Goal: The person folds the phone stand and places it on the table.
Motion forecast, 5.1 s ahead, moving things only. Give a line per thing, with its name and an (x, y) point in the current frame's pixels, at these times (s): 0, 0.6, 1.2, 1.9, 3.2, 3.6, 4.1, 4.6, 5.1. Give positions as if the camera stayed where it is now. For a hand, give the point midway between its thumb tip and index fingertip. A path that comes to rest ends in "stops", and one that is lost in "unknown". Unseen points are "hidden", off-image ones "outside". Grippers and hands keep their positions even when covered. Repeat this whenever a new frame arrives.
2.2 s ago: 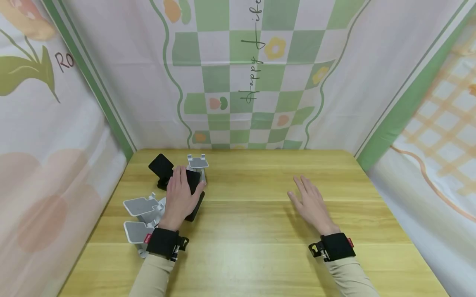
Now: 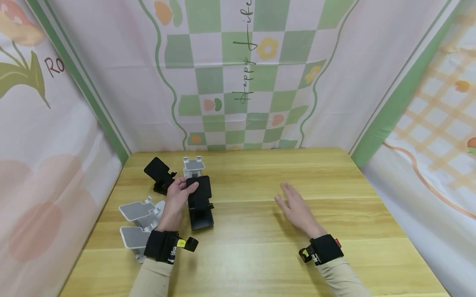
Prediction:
black folding phone stand: (200, 201) (219, 203) (230, 208) (234, 210) stops
left hand: (202, 183) (219, 186) (230, 190) (235, 192) (244, 195) (243, 197) stops
right hand: (288, 191) (273, 194) (257, 205) (250, 214) stops

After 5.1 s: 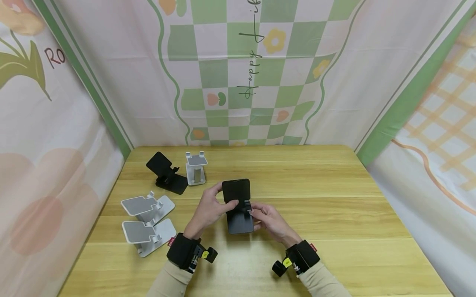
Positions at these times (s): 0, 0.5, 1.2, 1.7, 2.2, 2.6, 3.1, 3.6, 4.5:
left hand: (245, 194) (244, 193) (242, 193) (242, 192) (240, 183) (248, 189) (244, 190) (249, 197) (252, 206)
right hand: (253, 212) (253, 213) (252, 213) (252, 213) (253, 212) (254, 212) (252, 213) (255, 207) (257, 202)

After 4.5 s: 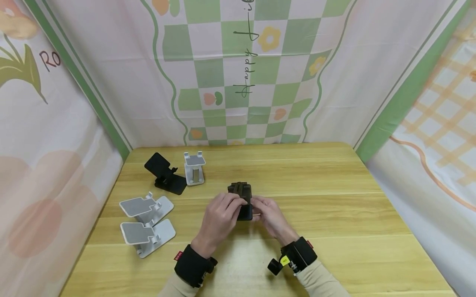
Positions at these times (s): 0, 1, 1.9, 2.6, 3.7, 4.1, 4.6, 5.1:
left hand: (250, 205) (252, 211) (233, 201) (231, 194) (236, 196) stops

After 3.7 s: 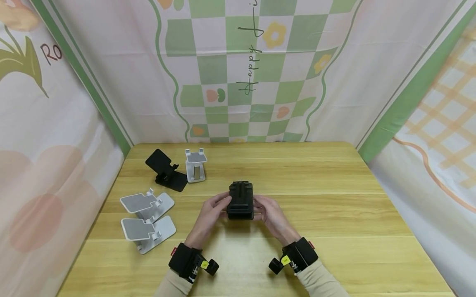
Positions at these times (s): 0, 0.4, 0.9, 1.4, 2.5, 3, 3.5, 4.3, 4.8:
black folding phone stand: (240, 200) (240, 201) (240, 202) (240, 202) (267, 198) (274, 200) stops
left hand: (237, 195) (238, 196) (238, 198) (238, 198) (221, 201) (213, 202) stops
right hand: (257, 197) (256, 199) (256, 201) (256, 201) (283, 195) (290, 197) (290, 197) stops

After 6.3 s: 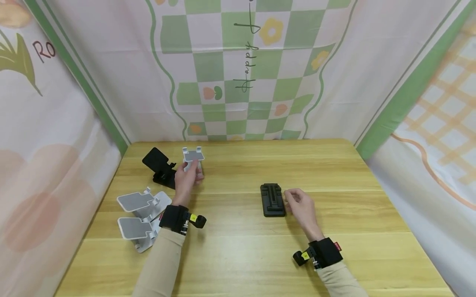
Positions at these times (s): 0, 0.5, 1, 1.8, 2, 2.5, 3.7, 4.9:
white folding phone stand: (193, 163) (194, 162) (194, 162) (197, 158) (199, 157) (210, 160) (227, 197) (230, 201)
left hand: (198, 160) (202, 159) (202, 158) (204, 155) (205, 153) (207, 158) (225, 186) (237, 178)
right hand: (293, 193) (291, 194) (290, 195) (281, 196) (277, 197) (270, 196) (244, 195) (243, 202)

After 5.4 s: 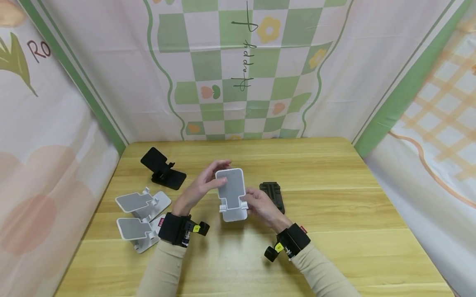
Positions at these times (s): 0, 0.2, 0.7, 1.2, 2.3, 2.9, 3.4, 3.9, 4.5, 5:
left hand: (236, 171) (238, 173) (239, 180) (243, 183) (243, 184) (242, 184) (241, 184) stops

